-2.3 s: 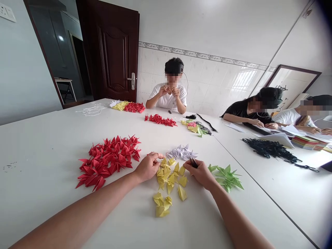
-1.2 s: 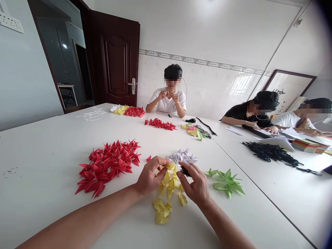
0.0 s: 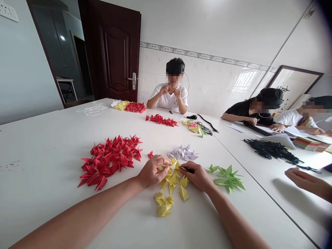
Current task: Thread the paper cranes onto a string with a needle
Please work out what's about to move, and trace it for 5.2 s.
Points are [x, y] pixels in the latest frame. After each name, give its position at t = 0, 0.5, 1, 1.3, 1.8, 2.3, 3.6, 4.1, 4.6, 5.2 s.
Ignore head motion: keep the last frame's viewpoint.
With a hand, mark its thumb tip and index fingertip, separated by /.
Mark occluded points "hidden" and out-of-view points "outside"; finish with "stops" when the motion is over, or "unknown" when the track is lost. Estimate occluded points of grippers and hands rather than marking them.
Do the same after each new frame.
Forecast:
black thread snips: [188, 169] [187, 167] [185, 169] [180, 172] [192, 170] [194, 172] [179, 172] [183, 173] [184, 172] [195, 171]
yellow paper crane: [173, 165] [169, 164] [168, 162] [166, 164] [163, 157] [171, 162] hidden hidden hidden hidden
yellow paper crane: [184, 181] [184, 181] [184, 181] [184, 181] [184, 181] [185, 180] [171, 164] [172, 166] [171, 163] [169, 158]
left hand: [167, 168]/[172, 167] [171, 169]/[175, 162] [169, 164]/[171, 158] [169, 164]/[170, 158] [164, 160]/[167, 157] [166, 166]/[170, 160] [167, 166]/[172, 166] [171, 170]/[175, 166] [168, 168]/[175, 163] [166, 163]/[172, 158]
right hand: [180, 170]/[179, 170] [179, 166]/[177, 165] [176, 168]/[176, 161] [174, 172]/[171, 165] [185, 171]/[183, 170] [187, 176]/[189, 180] [178, 171]/[175, 181] [177, 172]/[174, 178] [177, 172]/[172, 170] [184, 171]/[181, 170]

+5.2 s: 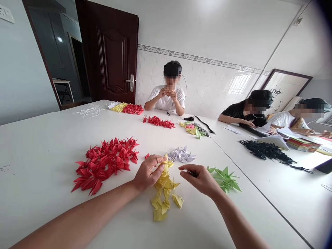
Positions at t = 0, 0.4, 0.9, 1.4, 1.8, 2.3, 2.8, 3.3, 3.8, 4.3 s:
black thread snips: [191, 173] [185, 181] [187, 173] [182, 174] [181, 174] [184, 170] [187, 172] [188, 170] [194, 166] [182, 189]
yellow paper crane: [174, 185] [174, 185] [169, 172] [167, 166] [167, 167] [167, 164] [165, 162] [174, 166] [177, 176] [177, 176]
left hand: [163, 165]/[168, 160] [162, 166]/[169, 164] [171, 175]/[172, 166] [164, 167]/[166, 159] [164, 168]/[168, 160] [164, 166]/[165, 157] [160, 162]/[161, 152] [164, 168]/[168, 160] [163, 167]/[165, 155] [161, 164]/[163, 154]
right hand: [181, 173]/[178, 172] [179, 186]/[177, 185] [176, 172]/[173, 171] [176, 173]/[171, 173] [174, 173]/[170, 175] [178, 170]/[173, 171] [176, 170]/[174, 169] [179, 167]/[178, 171] [184, 163]/[186, 171] [177, 201]/[175, 194]

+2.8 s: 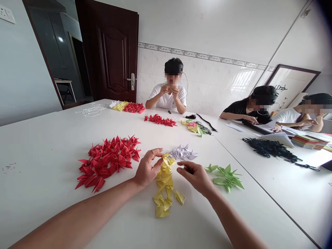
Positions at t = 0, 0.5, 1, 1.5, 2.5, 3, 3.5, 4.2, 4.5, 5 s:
black thread snips: [189, 169] [190, 168] [196, 164] [184, 186] [210, 162] [193, 172] [189, 172] [186, 173] [194, 169] [188, 171]
yellow paper crane: [167, 160] [176, 163] [179, 173] stops
green paper crane: hidden hidden hidden hidden [195, 162] [174, 167] [169, 163] [176, 167] [178, 164] [185, 171]
left hand: [162, 160]/[163, 150] [165, 165]/[170, 158] [164, 165]/[167, 153] [163, 161]/[165, 152] [167, 166]/[170, 160] [169, 169]/[172, 165] [167, 165]/[166, 161] [169, 167]/[170, 164] [168, 164]/[168, 160] [172, 170]/[173, 166]
right hand: [178, 168]/[176, 166] [181, 164]/[179, 169] [186, 160]/[188, 169] [179, 198]/[177, 191] [199, 164]/[203, 170] [181, 170]/[181, 169] [180, 171]/[176, 170] [178, 172]/[171, 170] [185, 167]/[179, 164] [178, 171]/[177, 167]

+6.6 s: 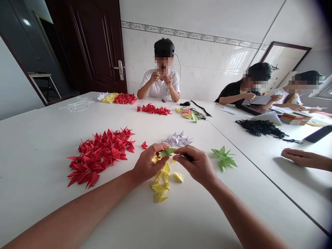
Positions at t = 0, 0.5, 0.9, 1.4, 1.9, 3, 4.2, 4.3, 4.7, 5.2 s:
black thread snips: [186, 157] [182, 160] [182, 159] [182, 158] [183, 157] [232, 149] [188, 153] [191, 150] [188, 157] [186, 158]
green paper crane: [168, 152] [167, 154] [169, 155] [169, 155] [169, 151] [200, 156] stops
green paper crane: hidden hidden hidden hidden hidden [227, 156] [178, 159] [175, 155] stops
left hand: [168, 158]/[169, 148] [167, 158]/[170, 148] [167, 158]/[172, 149] [166, 159]/[174, 150] [169, 158]/[167, 143] [163, 155]/[169, 153] [171, 159]/[174, 156] [171, 156]/[171, 152] [171, 155]/[170, 151] [171, 157]/[173, 155]
right hand: [176, 156]/[174, 155] [174, 158]/[170, 164] [174, 159]/[169, 160] [173, 158]/[171, 166] [172, 160]/[172, 158] [226, 154]/[234, 159] [179, 154]/[179, 158] [183, 151]/[178, 152] [181, 157]/[176, 159] [180, 159]/[177, 165]

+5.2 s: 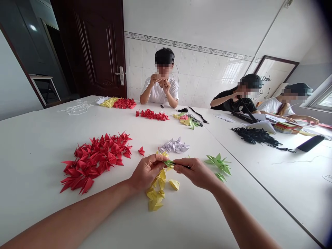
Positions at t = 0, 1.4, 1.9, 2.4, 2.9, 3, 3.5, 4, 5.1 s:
black thread snips: [181, 165] [191, 161] [226, 164] [207, 161] [184, 160] [183, 161] [184, 166] [184, 166] [193, 162]
green paper crane: [169, 163] [178, 162] [192, 175] stops
green paper crane: [220, 177] [220, 177] [220, 177] [202, 167] [169, 161] [167, 157] [168, 160] [171, 163] [175, 162]
left hand: [166, 164]/[168, 162] [167, 168]/[171, 162] [162, 169]/[170, 165] [165, 170]/[173, 167] [168, 160]/[168, 158] [167, 157]/[165, 154] [167, 159]/[166, 157] [169, 161]/[169, 160] [170, 162]/[169, 160]
right hand: [175, 166]/[172, 172] [183, 161]/[182, 165] [219, 169]/[229, 176] [197, 168]/[205, 172] [179, 160]/[175, 163] [178, 162]/[174, 162] [177, 167]/[172, 167] [178, 167]/[171, 168] [181, 167]/[176, 159]

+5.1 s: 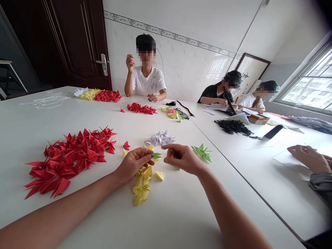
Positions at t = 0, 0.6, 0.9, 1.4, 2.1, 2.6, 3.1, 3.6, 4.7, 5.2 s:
black thread snips: [176, 154] [191, 148] [211, 148] [203, 146] [169, 157] [165, 161] [166, 161] [166, 160] [172, 160] [178, 152]
green paper crane: [156, 156] [185, 170] stops
green paper crane: hidden hidden [205, 157] [194, 152] [149, 151] [151, 156] [153, 157] [153, 157] [154, 163] [166, 152]
left hand: [154, 156]/[153, 154] [151, 159]/[152, 156] [151, 163]/[153, 161] [152, 164]/[154, 161] [147, 152]/[147, 155] [150, 155]/[148, 158] stops
right hand: [164, 160]/[161, 152] [189, 151]/[192, 154] [205, 151]/[210, 157] [192, 151]/[198, 155] [162, 158]/[159, 162] [158, 162]/[164, 171] [160, 161]/[164, 170] [160, 160]/[158, 166] [165, 164]/[163, 163] [173, 156]/[172, 160]

